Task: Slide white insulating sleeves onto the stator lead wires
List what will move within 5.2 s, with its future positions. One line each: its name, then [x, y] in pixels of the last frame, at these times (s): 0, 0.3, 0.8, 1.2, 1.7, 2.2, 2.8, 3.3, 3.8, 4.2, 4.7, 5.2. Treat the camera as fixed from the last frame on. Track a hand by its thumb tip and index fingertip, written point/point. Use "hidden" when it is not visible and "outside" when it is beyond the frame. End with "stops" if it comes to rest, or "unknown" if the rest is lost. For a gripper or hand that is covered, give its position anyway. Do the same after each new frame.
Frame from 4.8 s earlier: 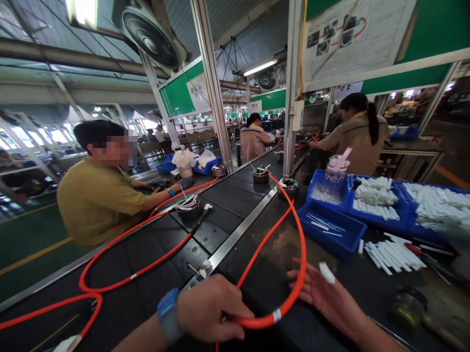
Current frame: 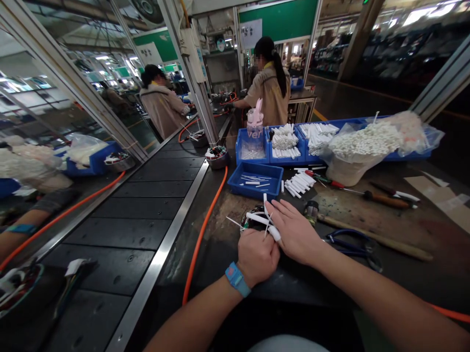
motor stator with orange cable: [257, 225] [259, 226] [255, 223] [256, 226] [261, 223] [260, 224] [261, 223] [262, 223] [262, 224] [266, 232] [264, 229] [263, 227]
white cable tie: hidden hidden hidden hidden hidden hidden hidden hidden hidden [301, 256] [297, 255] [284, 248]
left hand: [275, 243]/[275, 247] [281, 251]/[280, 239] [275, 247]/[277, 245] [280, 250]/[278, 242] [282, 246]/[279, 232] [280, 247]/[280, 238] [278, 242]/[280, 237] [279, 243]/[280, 237] [280, 246]/[280, 238] [268, 256]/[262, 230] [272, 251]/[270, 235] [278, 237]/[285, 235]
right hand: [275, 229]/[264, 207] [278, 230]/[275, 215] [273, 227]/[263, 218] [273, 224]/[263, 214] [287, 233]/[286, 230] [283, 235]/[283, 232] [385, 158]/[382, 155] [386, 158]/[385, 156] unknown

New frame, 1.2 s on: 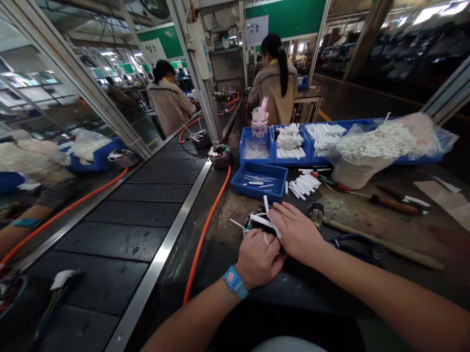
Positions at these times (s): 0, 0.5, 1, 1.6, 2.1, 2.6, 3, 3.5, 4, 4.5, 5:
motor stator with orange cable: [259, 227] [264, 224] [264, 225] [265, 224] [266, 224] [266, 225] [271, 234] [268, 230] stops
white cable tie: hidden hidden hidden hidden hidden hidden [307, 260] [303, 259] [289, 251] [286, 246] [285, 244]
left hand: [284, 252]/[282, 244] [286, 248]/[284, 234] [284, 249]/[285, 240] [282, 244]/[284, 239] [283, 245]/[285, 239] [284, 248]/[284, 240] [273, 259]/[267, 233] [276, 254]/[274, 237] [283, 240]/[290, 237] [288, 240]/[289, 236] [290, 250]/[296, 249]
right hand: [277, 226]/[267, 215] [291, 235]/[289, 232] [287, 237]/[286, 234] [397, 160]/[393, 157] [398, 161]/[397, 158] unknown

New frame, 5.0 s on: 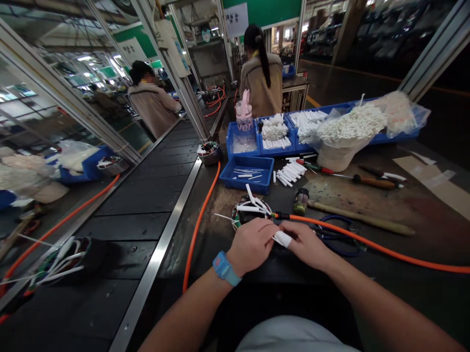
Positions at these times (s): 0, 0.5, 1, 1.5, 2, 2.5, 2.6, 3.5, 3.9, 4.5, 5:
motor stator with orange cable: [253, 217] [248, 215] [248, 217] [248, 215] [251, 219] [249, 219] [247, 216] [235, 217] [234, 218] [231, 219] [230, 222]
white cable tie: [267, 229] [265, 227] [279, 234] [270, 219] hidden hidden hidden [241, 195] stops
left hand: [272, 233]/[278, 232] [270, 234]/[264, 226] [269, 238]/[260, 229] [266, 231]/[259, 233] [250, 244]/[250, 220] [263, 242]/[252, 232] [272, 235]/[257, 228] [245, 240]/[241, 209] [246, 240]/[240, 224] [230, 239]/[232, 223] [236, 238]/[237, 222]
right hand: [274, 238]/[279, 243] [260, 215]/[261, 223] [264, 230]/[260, 228] [259, 221]/[263, 225] [318, 228]/[303, 212] unknown

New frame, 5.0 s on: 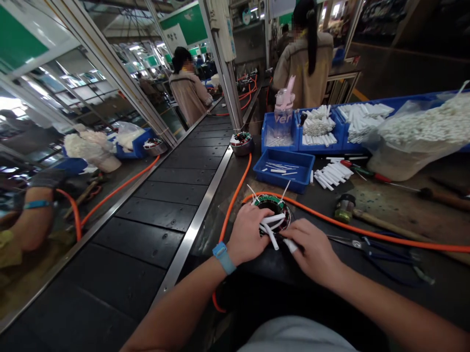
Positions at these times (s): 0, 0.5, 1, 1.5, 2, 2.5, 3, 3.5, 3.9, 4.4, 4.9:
left hand: [271, 232]/[273, 216] [265, 229]/[276, 213] [277, 240]/[278, 218] [278, 245]/[270, 215] [283, 243]/[269, 223] [265, 239]/[271, 208] [268, 230]/[273, 215] [274, 234]/[276, 215] [276, 236]/[271, 209] [279, 241]/[270, 206] [279, 242]/[270, 206]
right hand: [292, 240]/[278, 235] [281, 243]/[263, 236] [278, 215]/[275, 218] [276, 228]/[274, 227] [273, 220]/[277, 220] [285, 220]/[276, 209] [289, 240]/[280, 239] [280, 221]/[275, 223] [318, 192]/[313, 187] [345, 183]/[340, 177] [301, 212]/[297, 210]

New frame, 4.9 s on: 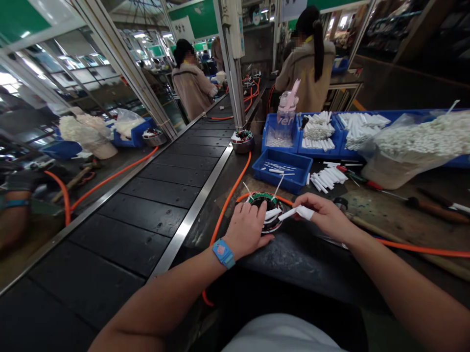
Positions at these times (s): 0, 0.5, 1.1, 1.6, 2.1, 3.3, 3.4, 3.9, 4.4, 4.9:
white insulating sleeve: [288, 213] [274, 235] [268, 226] [266, 222] [268, 224] [270, 221] [271, 221] [270, 222] [270, 225] [268, 225]
left hand: [272, 238]/[266, 204] [271, 237]/[265, 203] [274, 235]/[268, 206] [272, 230]/[269, 219] [276, 234]/[268, 207] [272, 225]/[275, 216] [273, 226]/[275, 215] [273, 226]/[275, 215] [279, 229]/[274, 213] [273, 229]/[277, 211]
right hand: [296, 210]/[292, 209] [289, 246]/[276, 245] [276, 228]/[270, 230] [279, 221]/[268, 212] [281, 219]/[268, 208] [295, 222]/[285, 220] [291, 223]/[283, 223] [287, 224]/[277, 224] [285, 224]/[277, 222] [286, 231]/[276, 226]

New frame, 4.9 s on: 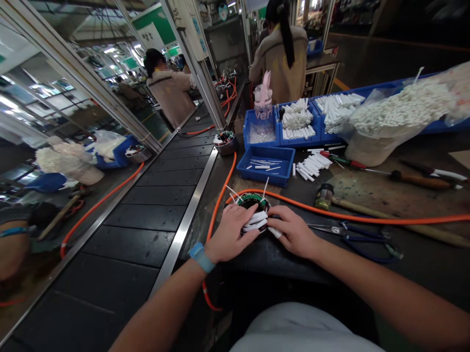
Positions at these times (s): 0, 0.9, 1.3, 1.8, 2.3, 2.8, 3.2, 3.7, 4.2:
white insulating sleeve: [255, 226] [258, 221] [262, 218] stops
white cable tie: hidden hidden hidden hidden [304, 193] [284, 248] [282, 250] stops
right hand: [273, 229]/[263, 226] [278, 211]/[273, 210] [417, 133]/[418, 122] [419, 133]/[417, 128] [344, 230]/[333, 228] [324, 291]/[310, 288] [321, 299]/[307, 297] [316, 305]/[306, 302] [323, 302]/[309, 297]

